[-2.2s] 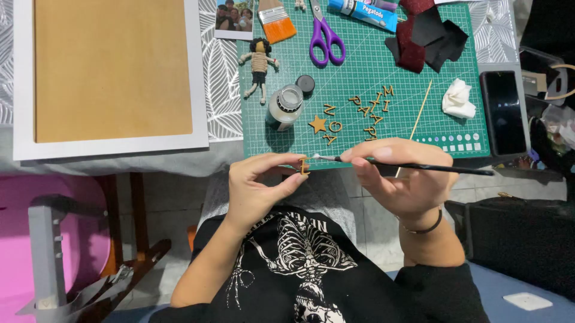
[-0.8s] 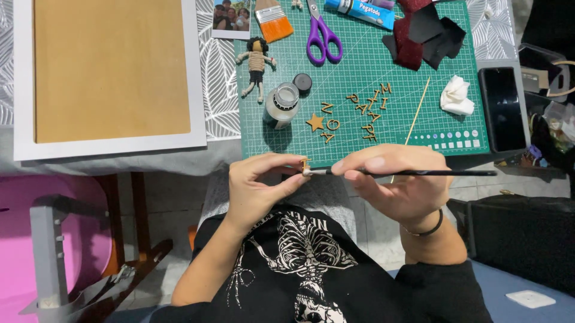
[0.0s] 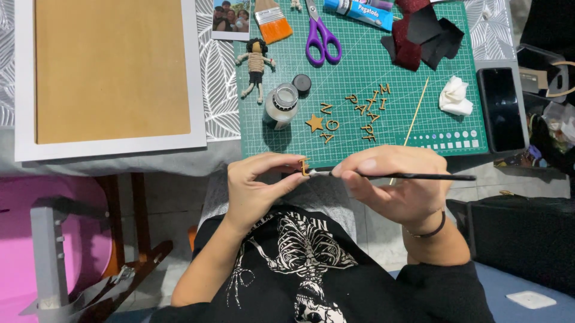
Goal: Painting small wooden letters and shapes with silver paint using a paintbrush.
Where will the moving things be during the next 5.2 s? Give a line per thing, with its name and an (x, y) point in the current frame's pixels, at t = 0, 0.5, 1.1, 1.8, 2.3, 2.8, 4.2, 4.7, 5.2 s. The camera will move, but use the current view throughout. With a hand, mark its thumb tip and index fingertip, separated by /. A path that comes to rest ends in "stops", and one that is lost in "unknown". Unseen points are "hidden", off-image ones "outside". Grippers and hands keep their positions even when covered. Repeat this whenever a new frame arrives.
thin black paintbrush: (394, 175) (391, 173) (399, 165) (399, 158) (407, 153) (402, 163) (456, 181) (500, 236) (474, 231)
long wooden skewer: (410, 131) (410, 131) (410, 131) (410, 131) (410, 131) (410, 131) (409, 156) (482, 234) (472, 260)
small wooden letter E: (305, 167) (305, 168) (304, 169) (307, 169) (307, 170) (308, 168) (339, 171) (350, 167) (350, 170)
left hand: (306, 174)/(301, 159) (308, 177)/(303, 161) (308, 180)/(302, 161) (310, 180)/(303, 161) (310, 181)/(304, 163) (310, 181)/(303, 161) (344, 181)/(340, 163) (349, 175)/(350, 161) (349, 176)/(348, 161)
right hand: (340, 168)/(356, 169) (334, 169)/(353, 168) (353, 160)/(370, 158) (344, 152)/(365, 150) (357, 148)/(381, 143) (345, 155)/(365, 156) (414, 172)/(404, 166) (465, 240)/(501, 235) (435, 238)/(464, 240)

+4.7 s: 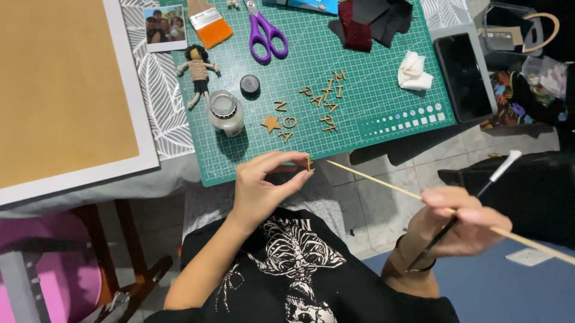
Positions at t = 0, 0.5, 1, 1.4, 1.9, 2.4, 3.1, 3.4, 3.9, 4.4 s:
thin black paintbrush: (464, 212) (433, 213) (432, 212) (439, 206) (451, 213) (451, 216) (389, 161) (380, 158) (353, 62) (343, 53)
long wooden skewer: (451, 211) (438, 240) (419, 239) (439, 226) (441, 231) (443, 231) (354, 179) (349, 176) (325, 88) (313, 73)
small wooden letter E: (309, 163) (309, 166) (309, 167) (310, 170) (307, 171) (306, 172) (307, 176) (308, 176) (303, 90) (290, 85)
left hand: (310, 172)/(308, 158) (309, 173)/(305, 159) (308, 172)/(305, 160) (309, 176)/(308, 164) (307, 180)/(306, 165) (306, 181)/(304, 165) (310, 189)/(309, 168) (311, 188)/(311, 167) (297, 196)/(299, 172) (285, 196)/(290, 176)
right hand: (432, 220)/(465, 211) (398, 225)/(422, 225) (393, 219)/(413, 232) (405, 215)/(430, 216) (425, 236)/(443, 227) (425, 233)/(442, 226) (329, 164)/(327, 166) (322, 169)/(324, 168) (308, 81)/(313, 83) (306, 74)/(310, 82)

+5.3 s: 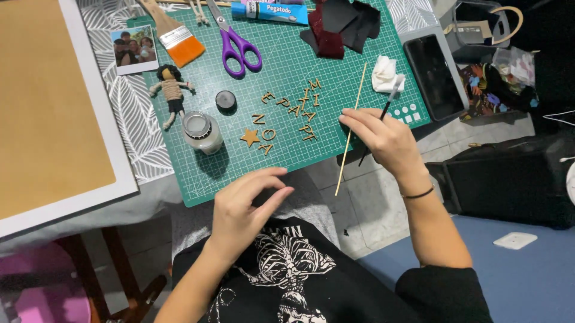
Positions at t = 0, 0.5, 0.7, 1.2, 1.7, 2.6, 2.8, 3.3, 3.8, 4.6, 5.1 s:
thin black paintbrush: (380, 121) (348, 78) (323, 77) (321, 127) (304, 147) (320, 104) (284, 98) (227, 87) (212, 92) (242, 65) (253, 62)
small wooden letter P: (283, 103) (283, 103) (282, 103) (259, 162) (240, 182) (222, 183) (211, 183) (203, 184) (201, 186) (198, 182) (199, 178)
left hand: (291, 188)/(286, 188) (271, 206)/(264, 207) (262, 206)/(256, 203) (261, 175)/(259, 166) (247, 180)/(246, 179) (226, 183)/(224, 177) (218, 181)/(216, 178) (214, 184)/(210, 183) (212, 185)/(208, 184) (209, 181)/(205, 180) (210, 178)/(206, 176)
right hand: (354, 119)/(342, 117) (297, 111)/(305, 99) (286, 108)/(294, 99) (275, 159)/(273, 152) (256, 175)/(251, 173) (304, 107)/(296, 111) (268, 103)/(296, 87) (205, 111)/(208, 96) (197, 114)/(198, 99) (218, 89)/(231, 68) (225, 90)/(240, 66)

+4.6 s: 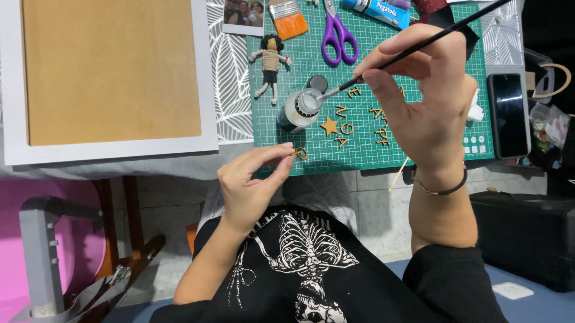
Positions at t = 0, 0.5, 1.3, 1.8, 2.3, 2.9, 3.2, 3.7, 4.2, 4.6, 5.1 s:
thin black paintbrush: (409, 51) (424, 52) (434, 162) (428, 164) (416, 170) (416, 167) (415, 172) (432, 177) (445, 165) (445, 172) (443, 186)
small wooden letter P: (299, 153) (301, 150) (314, 153) (318, 157) (320, 157) (320, 158) (320, 157) (319, 156) (320, 162) (321, 162) (328, 164)
left hand: (293, 156)/(291, 154) (294, 153)/(294, 150) (306, 155)/(307, 150) (310, 158)/(309, 153) (314, 159)/(313, 154) (312, 159)/(311, 154) (312, 159)/(313, 155) (312, 159)/(312, 154) (312, 163)/(312, 158) (314, 163)/(313, 159) (320, 163)/(319, 160)
right hand: (368, 68)/(395, 52) (376, 72)/(406, 52) (382, 160)/(400, 145) (375, 160)/(391, 147) (368, 168)/(377, 153) (369, 163)/(380, 152) (371, 168)/(379, 157) (383, 174)/(392, 161) (392, 167)/(412, 152) (394, 176)/(410, 161) (392, 182)/(402, 171)

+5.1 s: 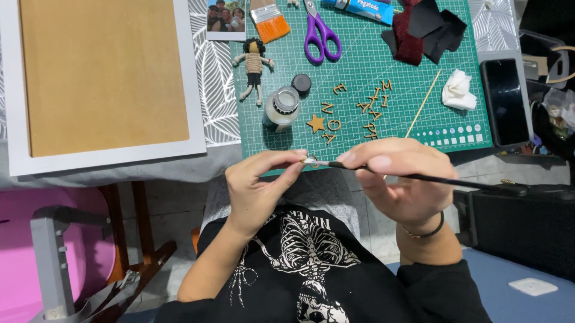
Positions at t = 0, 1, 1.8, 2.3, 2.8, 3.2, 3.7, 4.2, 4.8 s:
thin black paintbrush: (413, 176) (434, 175) (447, 178) (526, 230) (506, 213) (512, 211) (520, 209) (514, 200) (517, 217)
long wooden skewer: (412, 125) (412, 125) (420, 148) (499, 229) (491, 226) (500, 226) (506, 226) (490, 214) (484, 233)
small wooden letter P: (310, 161) (312, 163) (355, 162) (357, 166) (356, 164) (356, 163) (354, 162) (357, 158) (354, 162)
left hand: (302, 161)/(301, 159) (303, 167)/(303, 164) (346, 163)/(348, 161) (348, 169)/(351, 162) (346, 167)/(349, 160) (347, 167)/(349, 159) (345, 166)/(348, 159) (345, 160)/(349, 157) (345, 165)/(347, 159)
right hand: (365, 175)/(373, 164) (384, 165)/(399, 159) (411, 164)/(399, 160) (512, 249)/(534, 244) (515, 256)/(517, 242) (496, 247)/(525, 234) (496, 245)/(528, 234) (504, 218)/(437, 198) (487, 231)/(452, 215)

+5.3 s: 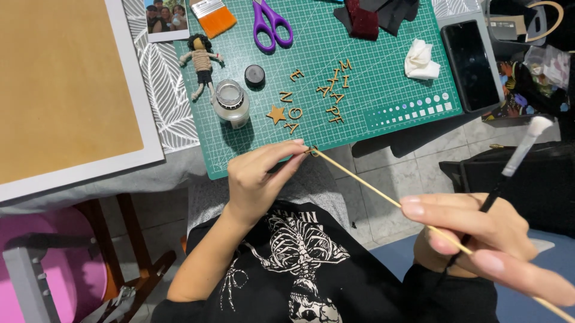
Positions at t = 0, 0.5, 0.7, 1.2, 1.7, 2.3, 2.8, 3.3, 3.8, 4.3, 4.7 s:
thin black paintbrush: (486, 206) (511, 207) (474, 182) (393, 127) (458, 110) (449, 107) (447, 189) (403, 177) (407, 184) stops
long wooden skewer: (445, 237) (449, 222) (465, 205) (374, 162) (428, 100) (382, 101) stops
small wooden letter P: (312, 152) (310, 150) (309, 152) (321, 163) (313, 159) (312, 155) (322, 158) (319, 156) stops
left hand: (303, 155)/(304, 148) (300, 154)/(300, 148) (300, 153)/(300, 148) (317, 163)/(314, 158) (308, 159)/(306, 155) (308, 156)/(306, 150) (314, 161)/(314, 155) (313, 157)/(314, 153) (309, 156)/(309, 154) stops
right hand: (438, 234)/(416, 208) (460, 234)/(438, 205) (465, 224)/(450, 198) (329, 166)/(331, 153) (407, 111)/(394, 111) (402, 107)/(395, 92) (413, 179)/(436, 181) (358, 168)/(372, 164) (358, 177)/(371, 173) (367, 175)/(374, 172) (366, 175)/(372, 172)

